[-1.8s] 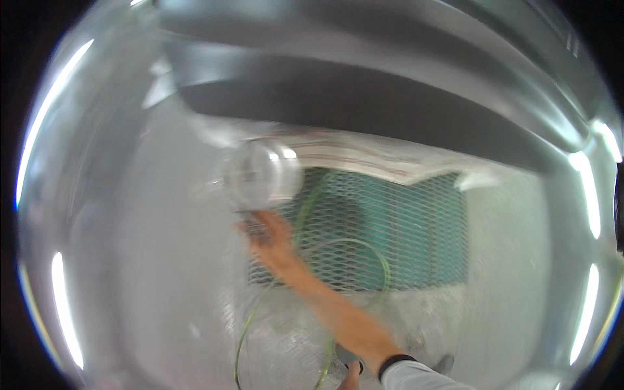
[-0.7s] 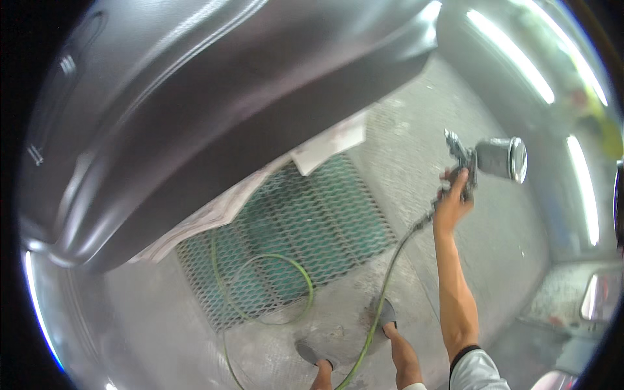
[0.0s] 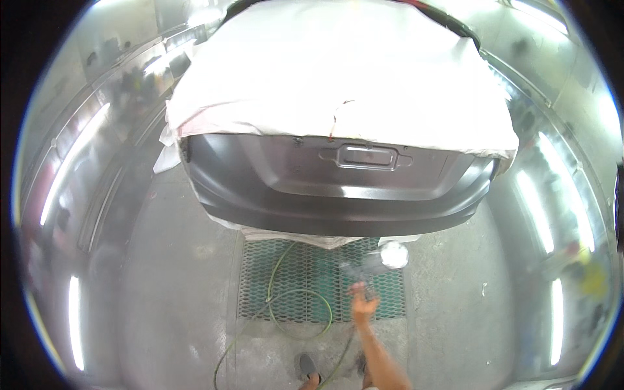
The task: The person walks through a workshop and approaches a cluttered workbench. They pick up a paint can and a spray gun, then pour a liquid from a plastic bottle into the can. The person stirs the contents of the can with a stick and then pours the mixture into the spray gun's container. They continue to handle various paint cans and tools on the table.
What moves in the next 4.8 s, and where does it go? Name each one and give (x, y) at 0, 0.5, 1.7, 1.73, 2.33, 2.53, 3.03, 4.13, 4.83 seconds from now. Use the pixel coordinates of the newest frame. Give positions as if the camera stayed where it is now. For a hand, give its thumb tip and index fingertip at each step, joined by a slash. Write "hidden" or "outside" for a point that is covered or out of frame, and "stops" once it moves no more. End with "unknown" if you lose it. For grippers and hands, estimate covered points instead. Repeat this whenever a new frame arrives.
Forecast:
metal spray gun with cup: (371, 270) (525, 356) (580, 343) (582, 340) (566, 332) (569, 314) (571, 231) (482, 189) (443, 124)
green air hose: (297, 297) (233, 381) hidden hidden (473, 357) (489, 340) (506, 302) hidden hidden
round metal spray cup lid: (394, 255) (549, 354) hidden hidden (590, 266) (586, 250) (573, 219) (480, 187) (441, 123)
left hand: outside (346, 373)/(335, 356) (543, 378)/(529, 388) (543, 375)/(530, 384) (487, 324)/(478, 327) (491, 303)/(485, 306) (538, 266)/(533, 269) (484, 189)/(482, 192) (447, 125)/(446, 128)
right hand: (358, 288)/(355, 287) (516, 352)/(509, 350) (578, 342)/(571, 349) (579, 339)/(573, 344) (565, 336)/(560, 342) (568, 320)/(565, 325) (569, 238)/(566, 237) (525, 130)/(522, 128) (502, 161)/(503, 164)

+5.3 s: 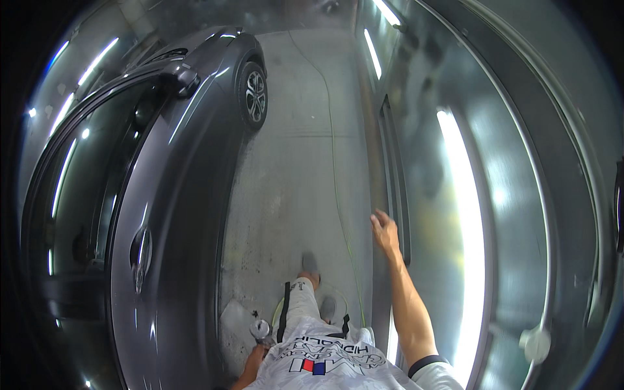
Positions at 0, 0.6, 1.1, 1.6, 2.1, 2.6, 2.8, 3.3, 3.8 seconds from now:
metal spray gun with cup: (260, 334) (256, 175) (276, 120) (274, 70) (284, 34) (313, 17) (326, 12) (362, 7) (397, 23)
round metal spray cup lid: (259, 328) (256, 169) (276, 116) (274, 69) (283, 32) (316, 17) (330, 13) (365, 8) (400, 24)
left hand: (261, 339)/(267, 341) (257, 179)/(261, 182) (279, 121)/(282, 127) (278, 71)/(281, 74) (286, 33)/(286, 37) (312, 16)/(311, 18) (324, 10)/(323, 12) (360, 6)/(359, 8) (394, 22)/(393, 23)
right hand: (373, 216)/(377, 211) (388, 242)/(389, 247) (347, 41)/(351, 44) (350, 71)/(355, 75) (344, 34)/(344, 34) (340, 32)/(342, 37) (334, 23)/(333, 28) (355, 21)/(354, 25) (392, 33)/(390, 36)

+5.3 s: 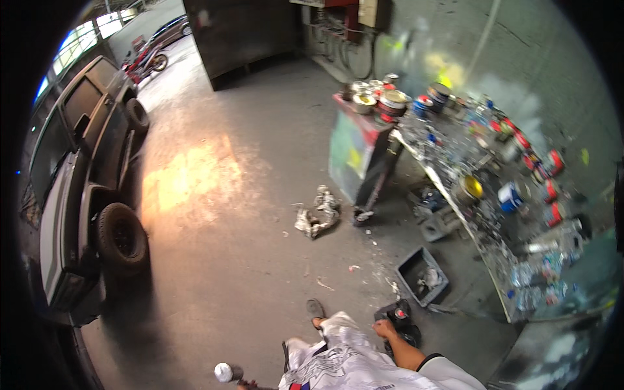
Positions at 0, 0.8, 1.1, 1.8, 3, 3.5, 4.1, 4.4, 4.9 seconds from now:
metal spray gun with cup: (231, 375) (201, 221) (209, 166) (224, 109) hidden (278, 86) (251, 128) (267, 139) (317, 194)
round metal spray cup lid: (223, 371) (202, 213) (209, 161) hidden hidden (286, 82) (263, 131) (269, 117) (336, 167)
left hand: (246, 379)/(245, 376) (201, 220)/(204, 226) (211, 165)/(213, 171) (232, 104)/(232, 109) (269, 62)/(269, 66) (276, 86)/(276, 89) (252, 111)/(253, 116) (259, 116)/(272, 122) (318, 174)/(345, 171)
right hand: (370, 325)/(375, 324) (317, 214)/(319, 220) (320, 169)/(324, 173) (300, 26)/(307, 22) (219, 137)/(217, 145) (243, 95)/(250, 104) (242, 120)/(250, 122) (254, 130)/(263, 136) (296, 177)/(309, 186)

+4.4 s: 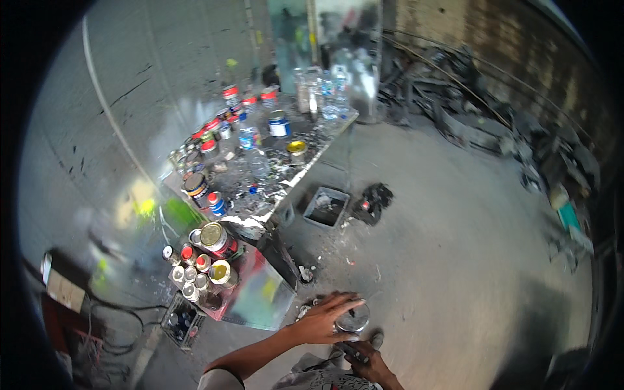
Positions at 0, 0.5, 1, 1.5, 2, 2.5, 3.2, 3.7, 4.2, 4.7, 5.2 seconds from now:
metal spray gun with cup: (351, 333) (381, 238) (355, 173) (345, 153) (347, 147) (347, 145) (326, 136) (317, 128) (313, 109) (310, 98) (307, 91)
round metal spray cup lid: (352, 316) (376, 212) (283, 187) hidden hidden hidden hidden hidden hidden hidden hidden
yellow paint can lid: (296, 147) (296, 147) (296, 147) (296, 147) (299, 149) (294, 139) (285, 142) (282, 151) stops
left hand: (354, 335)/(362, 301) (389, 216)/(380, 191) (291, 176)/(276, 177) (301, 159)/(285, 152) (307, 158)/(294, 147) (296, 144)/(291, 143) (281, 151)/(282, 150) (280, 160)/(280, 159) stops
right hand: (346, 359)/(348, 342) (381, 262)/(376, 252) (362, 185)/(357, 178) (350, 162)/(344, 159) (356, 151)/(349, 151) (357, 146)/(350, 147) (344, 137)/(333, 135) (339, 120)/(326, 123) (335, 100)/(319, 103) (332, 87)/(312, 90) (329, 80)/(309, 82)

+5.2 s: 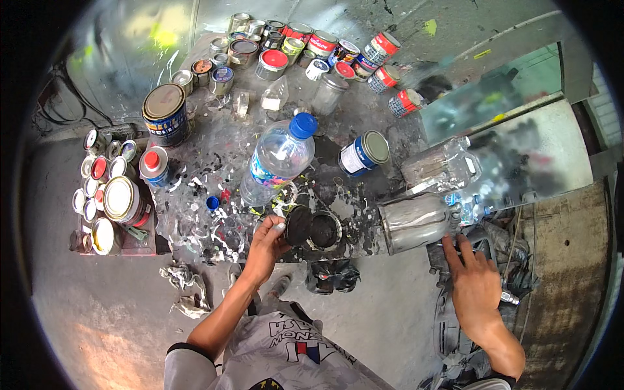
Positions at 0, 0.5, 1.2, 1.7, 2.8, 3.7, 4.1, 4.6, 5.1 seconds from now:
metal spray gun with cup: (429, 232) (442, 223) (362, 243) (373, 254) (383, 260) (392, 261) (389, 266) (388, 263) (383, 245)
yellow paint can lid: (297, 225) (297, 225) (292, 227) (329, 224) (311, 227) (322, 228) (319, 233) (316, 230) (326, 232)
left hand: (281, 225)/(285, 224) (280, 225)/(284, 224) (280, 228)/(282, 229) (323, 244)/(322, 241) (319, 253)/(309, 234) (316, 243)/(327, 217) (304, 249)/(325, 221) (301, 249)/(324, 220) (383, 260)/(362, 250)
right hand: (459, 274)/(450, 235) (472, 267)/(464, 228) (374, 280)/(368, 254) (362, 287)/(368, 266) (383, 288)/(382, 270) (382, 291)/(385, 274) (378, 293)/(383, 276) (375, 288)/(378, 273) (378, 273)/(388, 255)

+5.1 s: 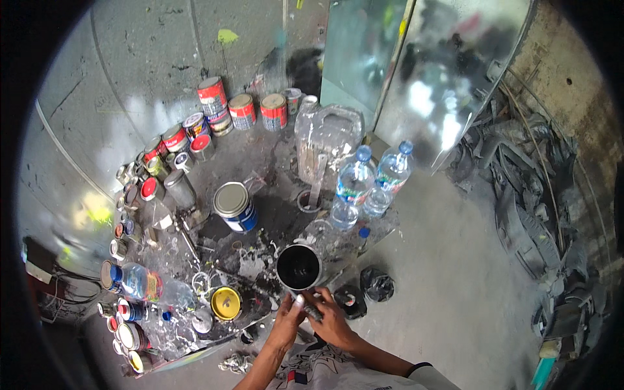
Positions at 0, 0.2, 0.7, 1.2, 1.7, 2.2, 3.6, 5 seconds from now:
metal spray gun with cup: (300, 281) (291, 277) (294, 281) (307, 281) (320, 284) (311, 281) (269, 386) (238, 355)
clear plastic bottle with colorful label: (353, 187) (353, 187) (345, 177) (379, 263) (385, 262) (364, 244) (360, 196) hidden
left hand: (300, 299)/(296, 291) (295, 291)/(298, 285) (296, 295)/(300, 291) (307, 299)/(292, 294) (318, 301)/(299, 298) (310, 299)/(311, 294) outside/(273, 389) (244, 360)/(246, 358)
right hand: (307, 314)/(305, 291) (322, 304)/(319, 276) (326, 203)/(359, 179) (404, 279)/(393, 238) (418, 273)/(394, 241) (373, 275)/(375, 231) (311, 341)/(313, 338) (252, 337)/(251, 335)

